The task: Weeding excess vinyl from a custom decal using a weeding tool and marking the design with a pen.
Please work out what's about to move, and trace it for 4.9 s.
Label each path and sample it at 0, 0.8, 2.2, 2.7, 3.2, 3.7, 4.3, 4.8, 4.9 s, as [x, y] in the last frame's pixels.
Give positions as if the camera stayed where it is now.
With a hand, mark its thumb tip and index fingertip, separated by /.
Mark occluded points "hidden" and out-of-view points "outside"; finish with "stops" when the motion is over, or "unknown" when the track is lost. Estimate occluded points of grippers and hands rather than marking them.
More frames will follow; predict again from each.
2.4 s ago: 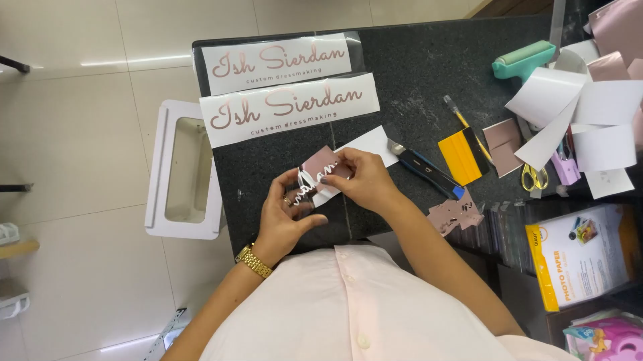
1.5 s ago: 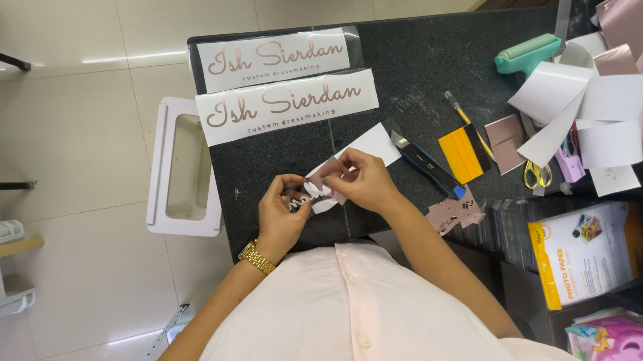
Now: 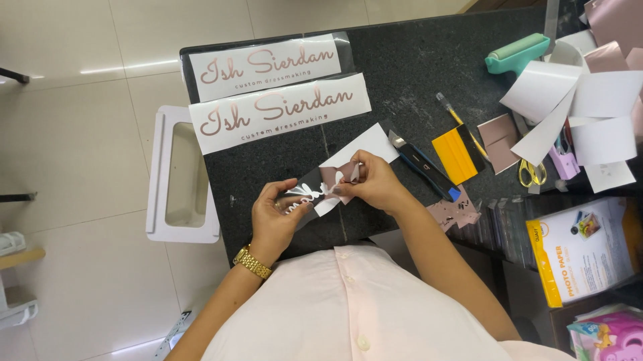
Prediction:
clear decal sheet with script lettering: [315, 189] [319, 183] [318, 181] [321, 178] [323, 176] [319, 185] [312, 188] [315, 183] [317, 184]
rose gold excess vinyl strip: [340, 178] [341, 172] [343, 165] [351, 161] [356, 156] [351, 165] [352, 160] stops
left hand: [310, 205]/[294, 182] [303, 204]/[290, 179] [303, 203]/[290, 179] [303, 204]/[290, 181] [303, 204]/[290, 182] [308, 206]/[297, 178] [305, 221]/[267, 178] [315, 182]/[324, 175] [316, 185]/[322, 178]
right hand: [335, 190]/[349, 175] [355, 176]/[356, 153] [348, 155]/[356, 157] [361, 142]/[366, 146] [373, 133]/[371, 136] [349, 162]/[366, 152] [352, 160]/[360, 159] [342, 167]/[351, 157] [342, 167]/[351, 157]

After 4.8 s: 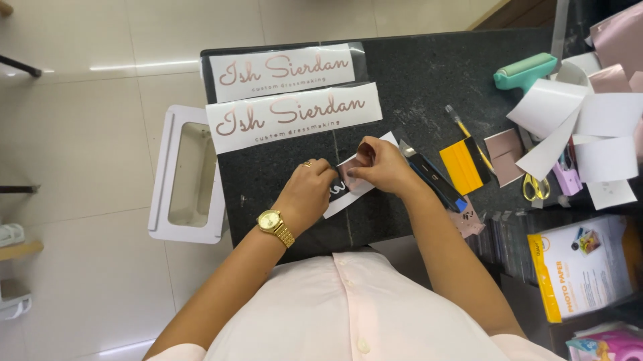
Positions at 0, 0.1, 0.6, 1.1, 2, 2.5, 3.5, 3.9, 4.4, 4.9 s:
rose gold excess vinyl strip: [358, 165] [357, 166] [349, 165] [351, 164] [350, 162] [355, 164] [369, 174] [377, 174] [386, 173] [390, 165]
left hand: [325, 185]/[334, 179] [325, 188]/[331, 182] [321, 182]/[332, 178] [326, 188]/[335, 184] [329, 197]/[338, 181] [327, 195]/[335, 175] [347, 190]/[336, 174] [346, 194]/[335, 174] stops
right hand: [353, 171]/[362, 162] [352, 172]/[361, 162] [346, 173]/[350, 161] [346, 172]/[354, 159] [341, 169]/[352, 156] [346, 169]/[358, 158] [367, 173]/[373, 159] [372, 172]/[382, 157] [384, 171]/[395, 154] [394, 164]/[400, 147]

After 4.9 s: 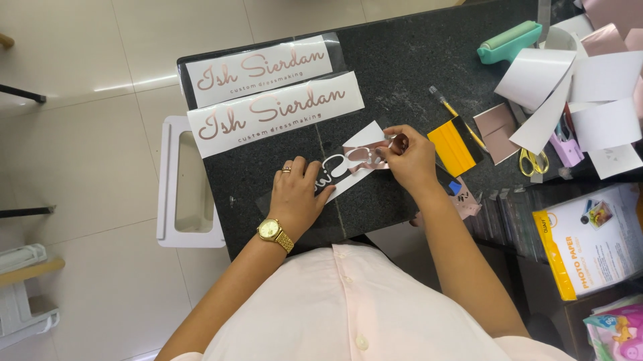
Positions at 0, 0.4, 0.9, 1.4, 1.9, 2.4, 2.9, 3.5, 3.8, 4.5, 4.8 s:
clear decal sheet with script lettering: [316, 180] [312, 179] [307, 186] [305, 186] [303, 184] stops
rose gold excess vinyl strip: [376, 153] [366, 158] [362, 161] [352, 152] [336, 150] [355, 147] [359, 154] [352, 155] stops
white backing paper strip: [354, 166] [345, 176] [348, 172] [348, 176] [345, 180] [352, 175] [354, 176] [352, 178] [351, 181] [347, 183] [345, 184]
left hand: [330, 188]/[317, 168] [315, 190]/[310, 167] [332, 180]/[331, 168] [335, 182]/[329, 170] stops
right hand: [380, 152]/[384, 134] [359, 172]/[363, 134] [358, 167]/[352, 151] [357, 158]/[348, 124] [334, 153]/[318, 128] [354, 152]/[349, 131] [366, 152]/[357, 146] [373, 158]/[348, 157] [374, 155]/[355, 163] [346, 172]/[346, 158] [344, 169]/[345, 159]

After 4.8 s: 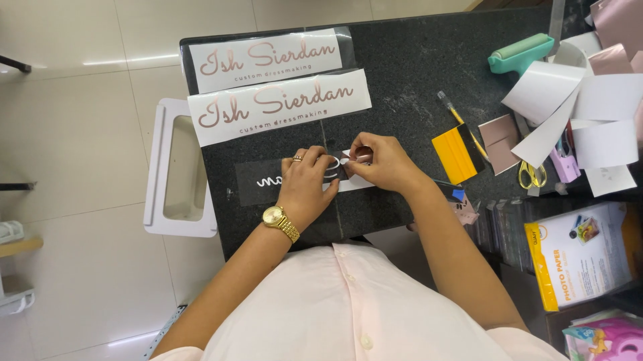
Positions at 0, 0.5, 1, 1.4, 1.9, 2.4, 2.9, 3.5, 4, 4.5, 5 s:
left hand: [333, 183]/[334, 163] [333, 182]/[332, 174] [334, 183]/[332, 176] [333, 182]/[331, 175] [333, 183]/[331, 176] [334, 182]/[330, 176] [333, 183]/[338, 168] [332, 184]/[336, 169] [333, 184]/[337, 169] [331, 184]/[340, 173] [328, 190]/[341, 175]
right hand: [347, 168]/[348, 158] [352, 169]/[348, 152] [352, 168]/[349, 151] [353, 168]/[349, 150] [355, 167]/[352, 153] [360, 164]/[356, 152] [354, 167]/[355, 156] [353, 163]/[358, 158] [354, 163]/[358, 155] [352, 164]/[358, 159] [357, 161]/[363, 157]

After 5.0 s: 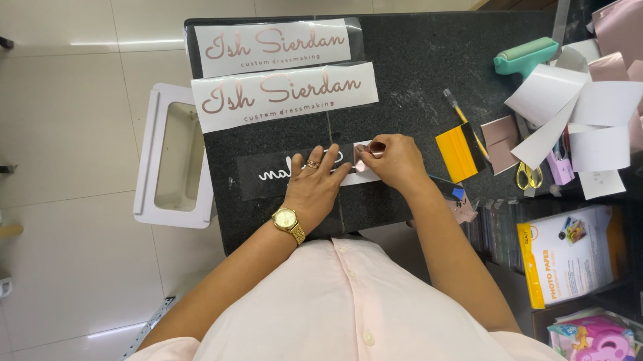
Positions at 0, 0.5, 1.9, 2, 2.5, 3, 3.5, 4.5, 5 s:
left hand: [332, 183]/[345, 168] [335, 178]/[347, 167] [324, 177]/[335, 154] [323, 178]/[333, 155] [321, 177]/[333, 154] [321, 178]/[333, 154] [319, 182]/[332, 155] [323, 178]/[343, 160] [333, 176]/[343, 160]
right hand: [362, 155]/[368, 151] [370, 155]/[375, 149] [369, 153]/[370, 146] [369, 152]/[369, 145] [378, 154]/[377, 149] [383, 154]/[384, 153] [386, 153]/[387, 150] [380, 151]/[388, 154] [383, 154]/[390, 156]

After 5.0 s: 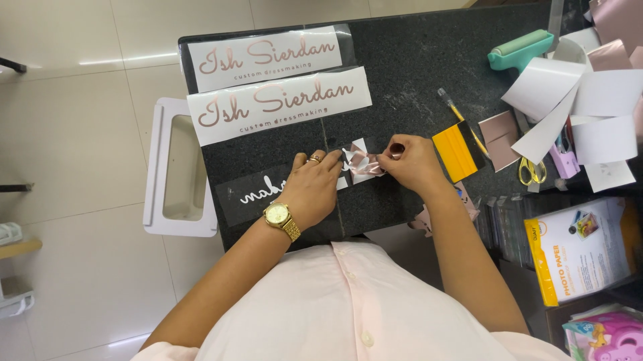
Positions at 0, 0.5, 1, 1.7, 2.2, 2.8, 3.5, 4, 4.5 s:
clear decal sheet with script lettering: [295, 178] [298, 177] [298, 177] [299, 176] [295, 177] [289, 172] [284, 171] [283, 172] [282, 163]
rose gold excess vinyl strip: [368, 162] [371, 161] [369, 162] [372, 162] [380, 160] [379, 163] [367, 172] [353, 171] [359, 167]
white backing paper strip: [339, 183] [342, 182] [357, 166] [357, 166] [339, 184] [273, 189] [269, 185] [269, 189] [268, 177]
left hand: [329, 182]/[339, 166] [344, 169]/[340, 167] [343, 173]/[344, 163] [343, 172]/[344, 162] [338, 173]/[341, 164] [326, 174]/[336, 162] [334, 175]/[338, 158] [337, 181]/[338, 159] [331, 183]/[337, 160]
right hand: [378, 157]/[386, 159] [381, 157]/[390, 160] [378, 155]/[388, 159] [383, 155]/[392, 160] [394, 151]/[400, 153] [392, 150]/[399, 152] [383, 159]/[372, 160] [346, 186]/[359, 179] [361, 175]/[366, 168]

